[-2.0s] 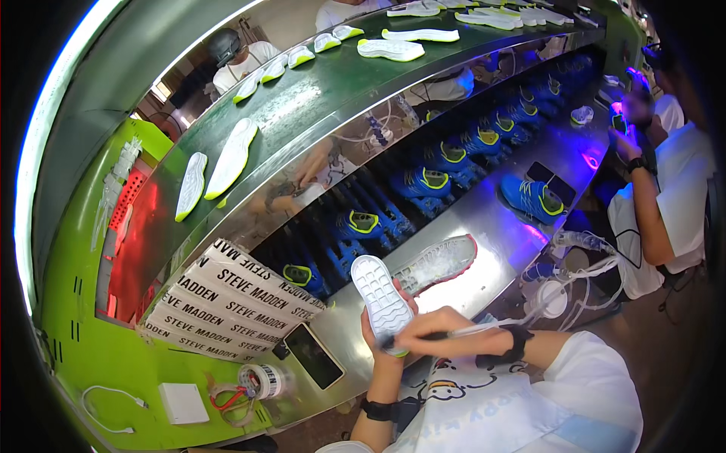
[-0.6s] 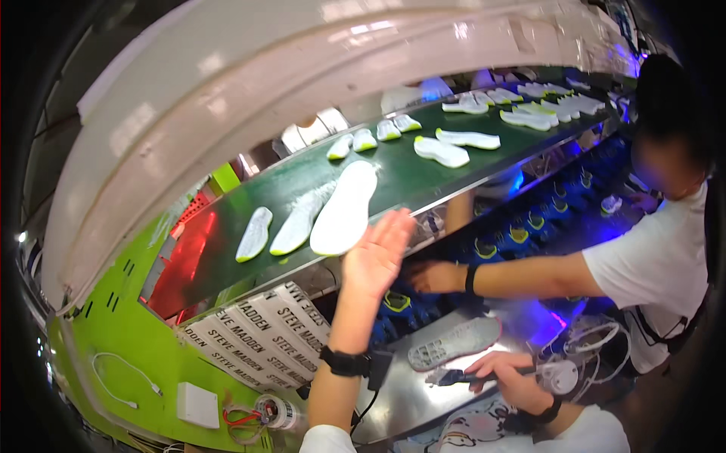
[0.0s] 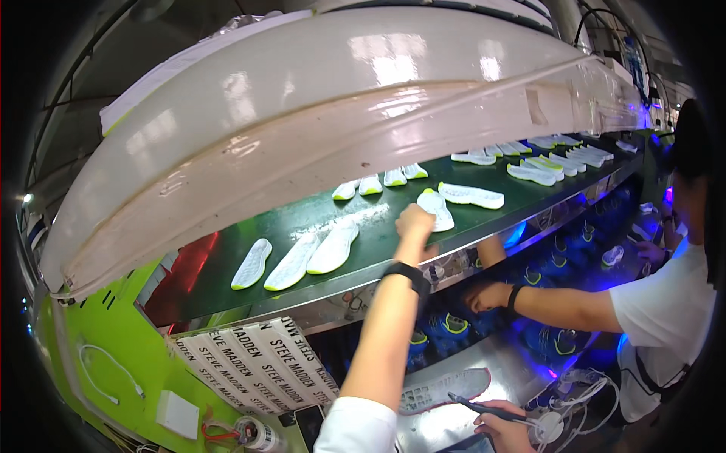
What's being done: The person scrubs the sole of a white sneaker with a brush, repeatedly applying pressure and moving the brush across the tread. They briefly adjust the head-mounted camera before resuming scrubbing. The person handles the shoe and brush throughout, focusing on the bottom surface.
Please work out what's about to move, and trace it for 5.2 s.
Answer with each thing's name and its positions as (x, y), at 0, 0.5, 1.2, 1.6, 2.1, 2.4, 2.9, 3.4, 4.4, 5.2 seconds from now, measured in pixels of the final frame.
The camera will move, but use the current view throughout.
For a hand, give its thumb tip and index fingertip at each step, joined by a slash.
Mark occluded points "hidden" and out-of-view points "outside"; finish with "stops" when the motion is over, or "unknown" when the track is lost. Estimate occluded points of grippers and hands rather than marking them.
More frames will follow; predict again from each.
black brush with clear tube: (485, 409) (429, 434) (422, 444) (447, 445) (432, 427) (425, 440) (459, 423) (502, 388) (459, 404) (447, 437)
white sole with neon trim: (436, 210) (401, 399) (404, 399) (417, 435) (425, 396) (417, 392) (452, 398) (442, 400) (430, 406) (419, 408)
left hand: (424, 212)/(417, 207) (378, 400)/(402, 394) (381, 399)/(412, 394) (436, 419)/(437, 429) (406, 397)/(435, 383) (395, 386)/(430, 376) (443, 388)/(458, 394) (435, 389)/(452, 391) (413, 401)/(435, 390) (400, 405)/(427, 394)
right hand: (486, 416)/(483, 406) (442, 441)/(432, 432) (424, 450)/(411, 444) (447, 448)/(435, 447) (426, 431)/(420, 420) (431, 428)/(424, 435) (449, 433)/(444, 432) (495, 384)/(493, 392) (451, 396)/(448, 395) (440, 427)/(436, 438)

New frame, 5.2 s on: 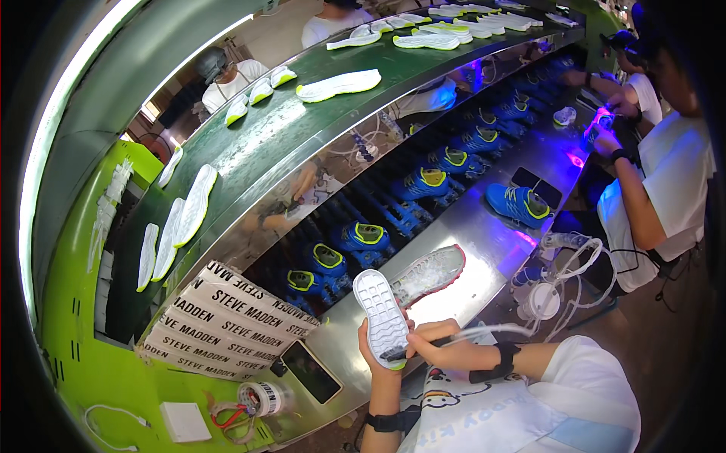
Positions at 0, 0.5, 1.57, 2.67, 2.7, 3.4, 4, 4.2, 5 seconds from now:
black brush with clear tube: (422, 345) (414, 305) (429, 349) (420, 314) (418, 312) (453, 281) (454, 282) (457, 282) (464, 302)
white sole with neon trim: (382, 318) (382, 317) (388, 318) (396, 316) (396, 315) (222, 162) stops
left hand: (363, 321)/(386, 299) (361, 321)/(386, 303) (366, 322)/(388, 300) (375, 319)/(394, 299) (377, 318)/(395, 299) (362, 243)/(370, 233) (428, 300)/(391, 268) (427, 301)/(391, 269) (423, 298)/(397, 270)
right hand: (409, 337)/(412, 349) (410, 297)/(402, 302) (420, 347)/(422, 346) (413, 314)/(405, 310) (414, 317)/(405, 307) (458, 292)/(447, 276) (457, 273)/(443, 277) (459, 275)/(447, 278) (468, 320)/(456, 307)

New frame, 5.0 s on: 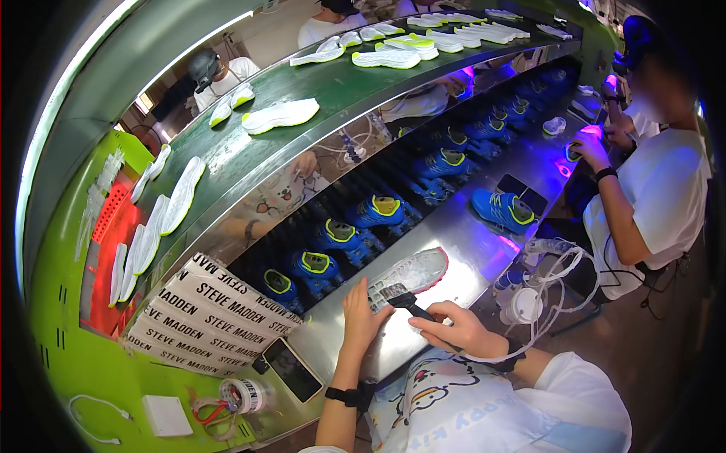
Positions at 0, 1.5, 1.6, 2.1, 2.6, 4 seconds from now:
black brush with clear tube: (422, 315) (431, 311) (432, 310) (437, 303) (458, 288) (454, 289)
white sole with neon trim: (280, 116) (280, 116) (280, 116) (280, 116) (280, 116) (261, 122)
left hand: (389, 307)/(364, 278) (405, 298)/(408, 292) (405, 298)/(407, 291) (391, 283)/(390, 276) (382, 282)/(388, 285) (247, 130)/(237, 142)
right hand: (426, 333)/(413, 320) (448, 323)/(429, 316) (450, 322)/(431, 316) (456, 320)/(438, 310) (462, 302)/(450, 289) (453, 300)/(445, 284)

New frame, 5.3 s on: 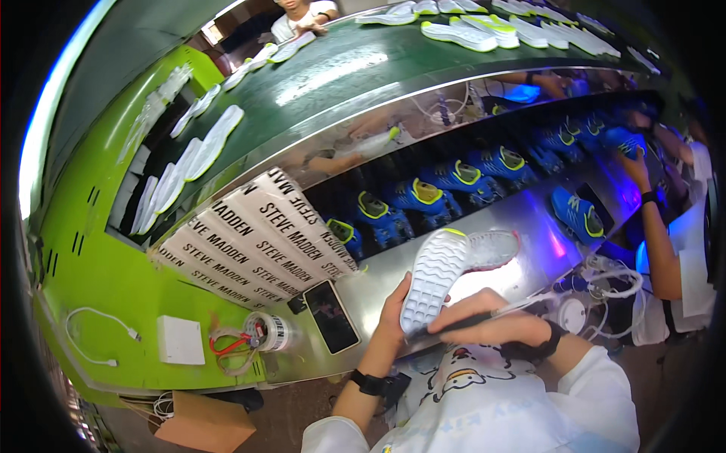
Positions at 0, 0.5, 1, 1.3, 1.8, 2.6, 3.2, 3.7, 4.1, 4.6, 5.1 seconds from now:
black brush with clear tube: (451, 326) (497, 286) (466, 304) (468, 318) (498, 322) (570, 264) (560, 251) (510, 287) (477, 329) (502, 329) (521, 270)
white sole with neon trim: (433, 281) (443, 288) (416, 276) (419, 271) (462, 288) (362, 163) (219, 126) stops
white sole with neon trim: (458, 35) (458, 35) (458, 35) (458, 35) (458, 35) (458, 35) (431, 34) (445, 277) (438, 270) (475, 304) (451, 279)
left hand: (406, 272)/(438, 271) (404, 268)/(436, 259) (398, 273)/(425, 253) (401, 266)/(440, 253) (461, 270)/(471, 277) (368, 153)/(408, 139) (423, 32)/(412, 37) (413, 281)/(441, 267) (413, 282)/(438, 267) (462, 284)/(474, 291) (429, 279)/(450, 255)
right hand: (452, 337)/(434, 328) (484, 303)/(473, 290) (442, 315)/(435, 300) (450, 318)/(445, 326) (478, 330)/(469, 329) (573, 255)/(554, 271) (550, 257)/(551, 238) (487, 290)/(479, 276) (463, 328)/(455, 316) (486, 339)/(473, 339) (487, 284)/(480, 270)

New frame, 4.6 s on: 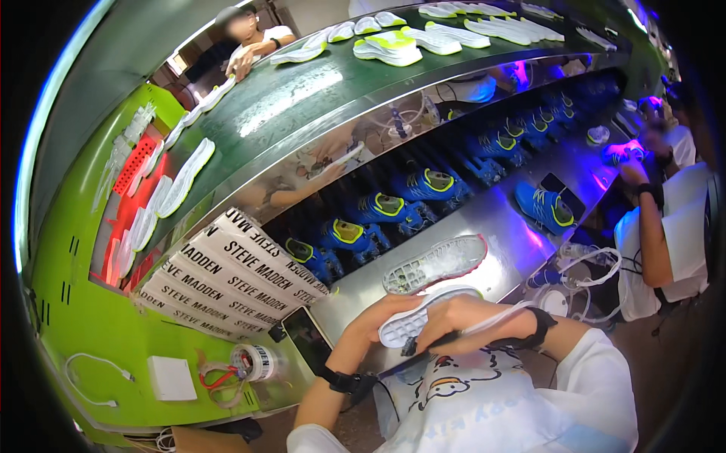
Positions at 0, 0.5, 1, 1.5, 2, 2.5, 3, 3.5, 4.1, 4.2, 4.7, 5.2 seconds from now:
black brush with clear tube: (437, 341) (450, 284) (440, 318) (450, 330) (489, 289) (499, 265) (504, 253) (483, 272) (476, 285) stops
white sole with neon trim: (425, 317) (400, 296) (386, 291) (431, 294) (420, 291) (168, 174) stops
left hand: (413, 300)/(428, 304) (380, 299)/(399, 274) (362, 293)/(393, 270) (417, 281)/(436, 287) (413, 268)/(430, 265) (317, 68)/(334, 66) (389, 65)/(392, 67) (379, 74)/(384, 76) (590, 368)/(587, 381) (595, 374)/(592, 389) stops
right hand: (437, 349)/(423, 350) (427, 299)/(419, 287) (415, 328)/(411, 335) (441, 339)/(435, 341) (487, 293)/(483, 305) (516, 251)/(502, 256) (507, 250)/(498, 239) (487, 272)/(469, 284) (430, 364)/(407, 366) (429, 402)/(408, 406) (429, 413)/(425, 408) (429, 405)/(424, 409)

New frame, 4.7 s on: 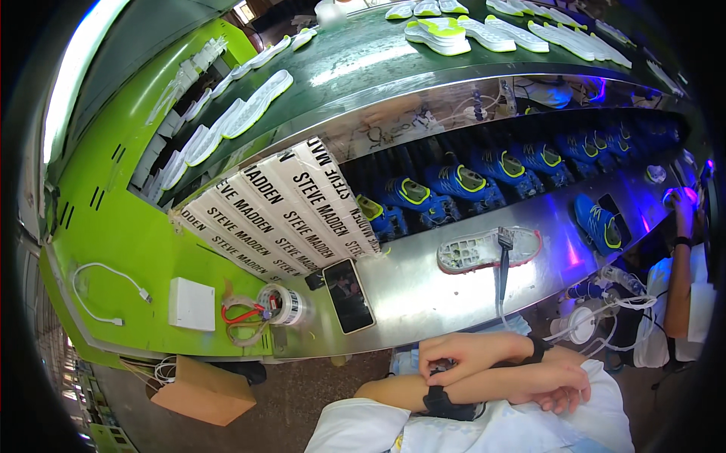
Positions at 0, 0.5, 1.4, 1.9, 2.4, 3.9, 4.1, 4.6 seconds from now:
left hand: (582, 383)/(577, 398) (586, 386)/(580, 400) (587, 343)/(589, 357) (575, 340)/(583, 346) (580, 359)/(581, 374) (585, 351)/(581, 371) (578, 369)/(570, 386) (573, 372)/(568, 388)
right hand: (433, 382)/(430, 377) (435, 374)/(428, 378) (446, 377)/(439, 374) (467, 362)/(445, 366) (464, 386)/(457, 386) (464, 367)/(446, 375) (466, 366)/(457, 371) (472, 372)/(469, 371)

